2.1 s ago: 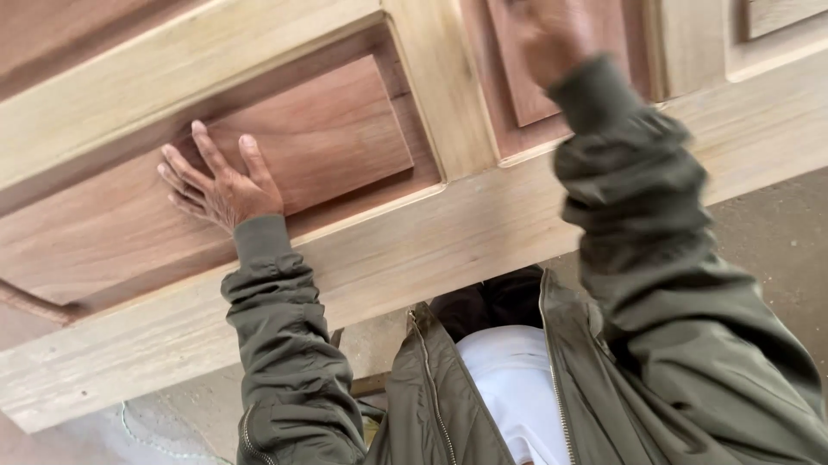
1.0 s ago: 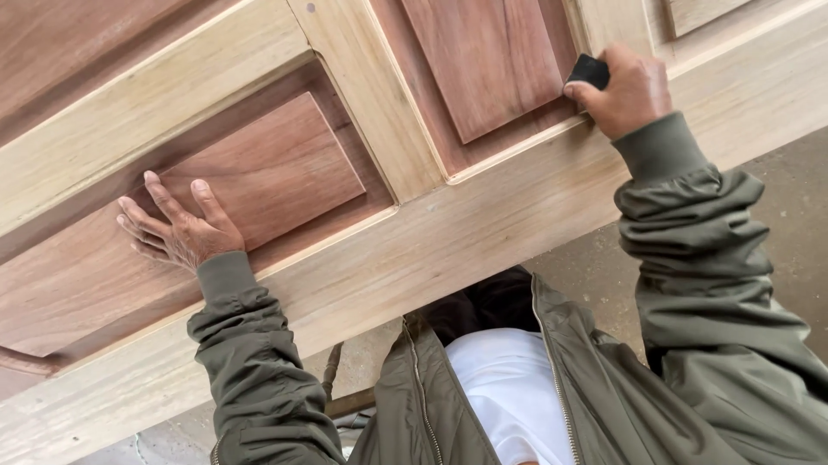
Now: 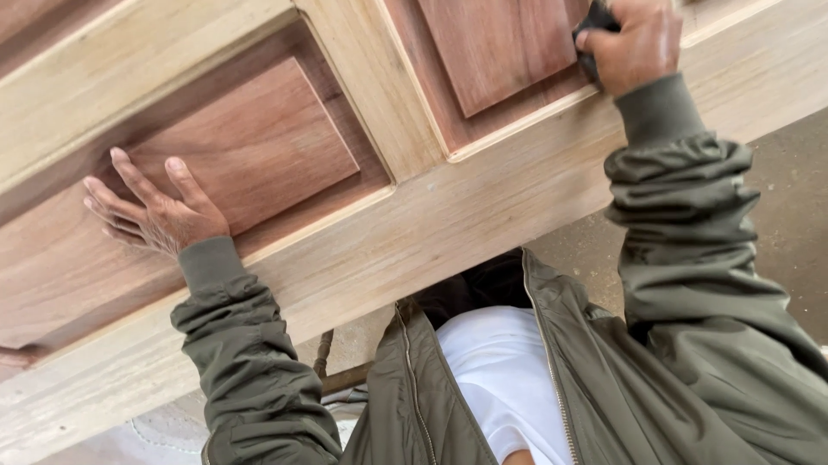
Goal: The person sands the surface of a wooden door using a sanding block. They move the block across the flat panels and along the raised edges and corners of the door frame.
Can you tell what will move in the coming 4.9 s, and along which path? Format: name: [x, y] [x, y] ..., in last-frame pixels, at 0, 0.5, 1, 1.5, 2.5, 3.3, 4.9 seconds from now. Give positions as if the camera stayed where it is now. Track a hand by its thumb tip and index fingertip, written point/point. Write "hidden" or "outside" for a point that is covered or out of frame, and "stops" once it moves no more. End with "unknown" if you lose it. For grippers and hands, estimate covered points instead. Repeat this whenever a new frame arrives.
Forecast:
small black sanding block: [594, 35] [582, 28] outside outside [563, 88] [576, 165] [528, 214]
left hand: [168, 163]/[115, 155] [162, 159]/[102, 153] [251, 42]/[175, 13] [250, 35]/[178, 11] [458, 160]/[394, 173] [495, 235]/[471, 225] [414, 362]/[399, 361]
right hand: [578, 37]/[594, 42] [569, 21]/[597, 30] outside unknown

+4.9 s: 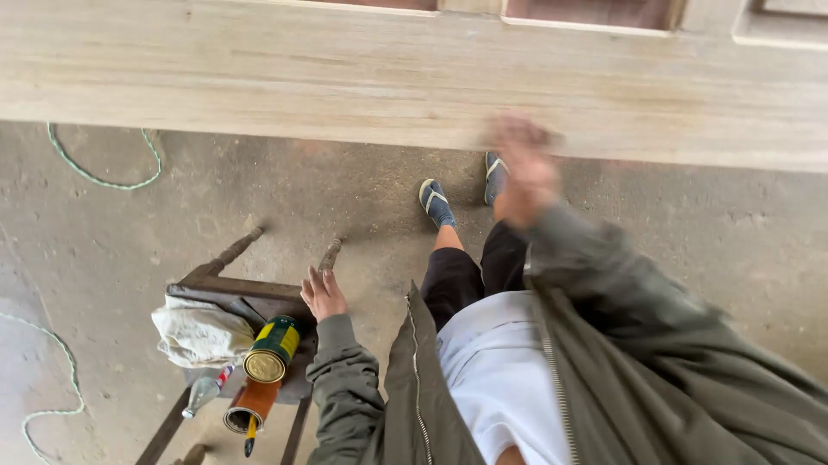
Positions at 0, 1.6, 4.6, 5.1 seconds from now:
small black sanding block: [530, 137] [615, 80] outside outside
left hand: [327, 268]/[309, 266] [551, 66]/[529, 7] unknown
right hand: [536, 159]/[515, 127] [592, 97]/[599, 64] outside outside

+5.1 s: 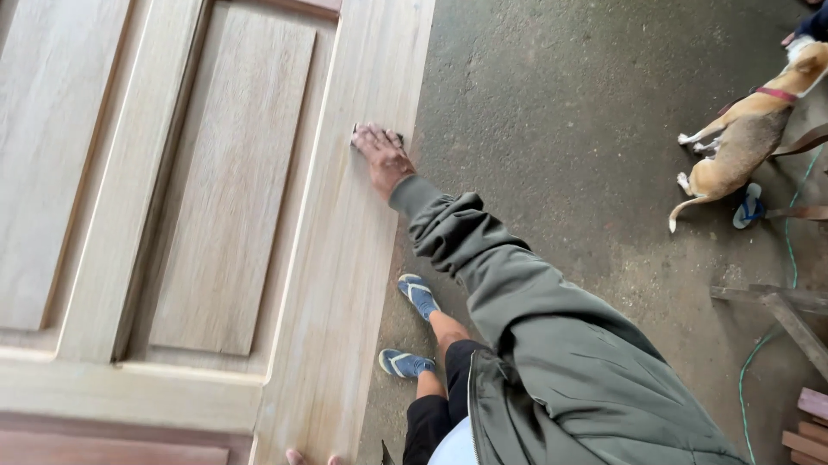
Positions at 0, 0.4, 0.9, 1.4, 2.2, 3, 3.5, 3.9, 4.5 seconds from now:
small black sanding block: [375, 139] [284, 435] [313, 382] [246, 420] outside [37, 381] [147, 413] [235, 438] [281, 357]
right hand: [379, 166]/[352, 146] [292, 438]/[270, 431] [318, 383]/[292, 383] [258, 427]/[225, 442] [26, 385]/outside [53, 380]/[12, 395] unknown

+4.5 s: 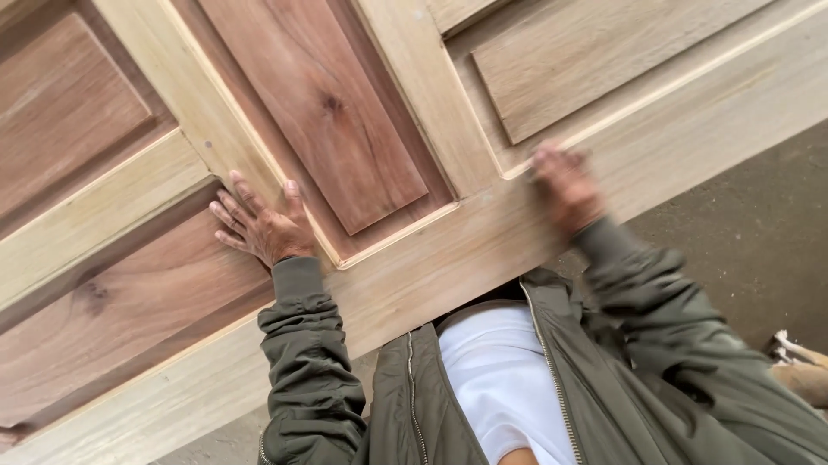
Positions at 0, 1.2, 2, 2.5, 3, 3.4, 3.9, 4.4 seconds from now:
small black sanding block: [543, 169] outside [767, 21] [545, 138] [764, 29] [790, 18] [825, 4] hidden
left hand: [293, 185]/[234, 177] [504, 149]/[448, 163] [489, 172]/[461, 168] [489, 178]/[460, 167] [491, 175]/[464, 164] [499, 171]/[465, 162] [499, 166]/[468, 160] [482, 178]/[454, 168]
right hand: [549, 176]/[535, 158] outside [760, 40]/[745, 33] [568, 138]/[543, 141] [767, 34]/[745, 33] [547, 157]/[548, 157] outside/[817, 0] [731, 56]/[710, 54]

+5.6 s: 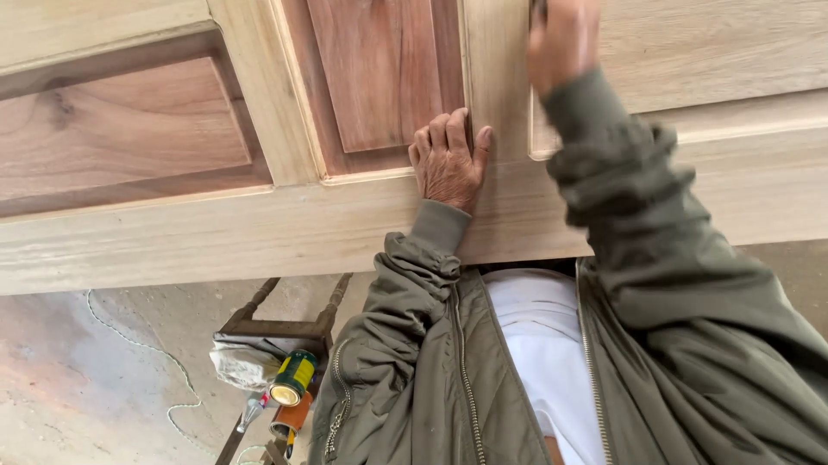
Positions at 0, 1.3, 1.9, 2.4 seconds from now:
small black sanding block: hidden [685, 21] outside outside
left hand: [487, 137]/[463, 116] [487, 135]/[462, 117] [489, 137]/[468, 120] [561, 134]/[503, 136]

